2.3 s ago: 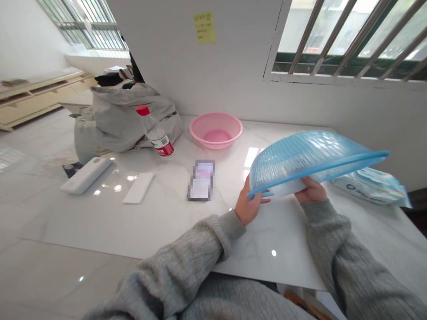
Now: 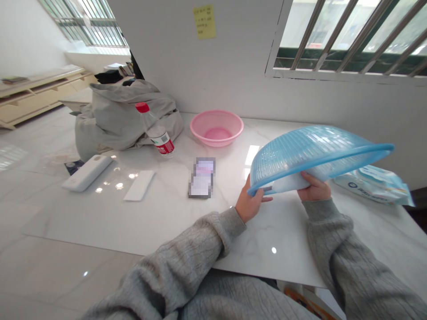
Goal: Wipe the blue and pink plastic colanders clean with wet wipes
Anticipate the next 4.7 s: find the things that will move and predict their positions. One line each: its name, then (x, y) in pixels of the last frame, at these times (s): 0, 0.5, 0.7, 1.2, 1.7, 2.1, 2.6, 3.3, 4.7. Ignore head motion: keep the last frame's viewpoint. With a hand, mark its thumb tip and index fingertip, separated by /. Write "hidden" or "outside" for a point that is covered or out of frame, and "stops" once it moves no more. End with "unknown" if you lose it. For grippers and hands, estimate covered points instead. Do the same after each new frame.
blue plastic colander: (315, 156) (312, 158) (312, 158) (310, 159) (310, 158) (311, 159) (310, 158) (310, 158) (303, 158)
right hand: (301, 171)/(307, 162) (298, 172)/(305, 162) (298, 172)/(304, 163) (299, 170)/(305, 163) (301, 170)/(307, 161) (301, 170)/(309, 159) (301, 170)/(307, 161) (300, 170)/(307, 162) (293, 174)/(297, 163)

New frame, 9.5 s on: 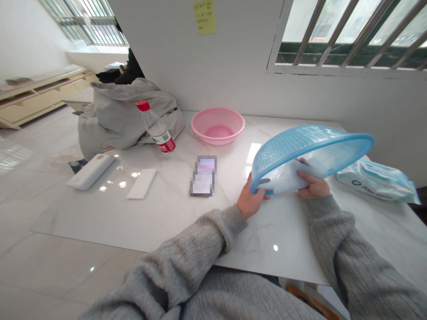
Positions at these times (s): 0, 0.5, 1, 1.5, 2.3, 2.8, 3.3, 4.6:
right hand: (298, 171)/(301, 161) (298, 170)/(302, 161) (298, 170)/(302, 161) (298, 170)/(302, 161) (298, 170)/(302, 161) (306, 167)/(312, 157) (304, 167)/(307, 159) (303, 166)/(305, 158)

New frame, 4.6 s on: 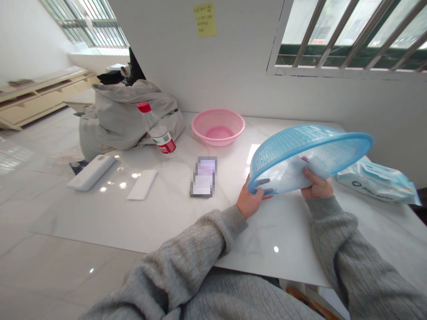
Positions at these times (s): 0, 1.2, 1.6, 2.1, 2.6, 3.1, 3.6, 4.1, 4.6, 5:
blue plastic colander: (308, 157) (309, 155) (310, 155) (307, 157) (308, 153) (308, 150) (313, 151) (324, 154) stops
white wet wipe: (296, 175) (294, 175) (293, 176) (297, 175) (292, 175) (287, 175) (291, 175) (285, 186) (285, 185) (290, 182)
left hand: (268, 188)/(261, 172) (271, 187)/(260, 169) (271, 187)/(264, 173) (270, 187)/(257, 169) (271, 186)/(264, 170) (272, 184)/(264, 166) (276, 187)/(267, 168) (275, 187)/(273, 181) (275, 189)/(272, 184) (273, 189)/(272, 178)
right hand: (304, 167)/(305, 159) (300, 169)/(300, 160) (298, 170)/(300, 160) (302, 168)/(305, 159) (293, 170)/(293, 162) (284, 174)/(282, 165) (287, 173)/(286, 163) (288, 175)/(288, 165) (288, 174)/(290, 166) (296, 170)/(300, 164)

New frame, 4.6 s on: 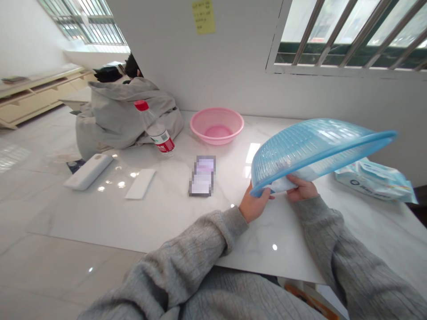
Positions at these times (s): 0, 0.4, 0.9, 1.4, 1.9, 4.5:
white wet wipe: (284, 184) (290, 181) (295, 176) (301, 175) (301, 173) (293, 177)
left hand: (274, 187)/(271, 183) (272, 187)/(271, 177) (272, 188)/(269, 177) (271, 189)/(268, 176) (270, 189)/(269, 179) (276, 182)/(276, 195)
right hand: (287, 173)/(289, 165) (295, 169)/(299, 162) (303, 164)/(300, 161) (319, 161)/(296, 163) (319, 162)/(297, 163) (277, 179)/(275, 166)

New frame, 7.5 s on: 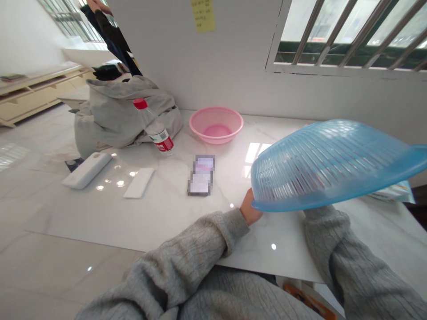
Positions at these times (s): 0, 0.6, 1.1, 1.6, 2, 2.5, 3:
blue plastic colander: (332, 166) (332, 167) (342, 147) (322, 143) (335, 145) (335, 144) (301, 139)
left hand: (278, 194)/(278, 197) (268, 195)/(272, 190) (273, 188)/(265, 172) (274, 187)/(268, 186) (273, 185)/(266, 187) (272, 185)/(264, 186) (277, 190)/(268, 195)

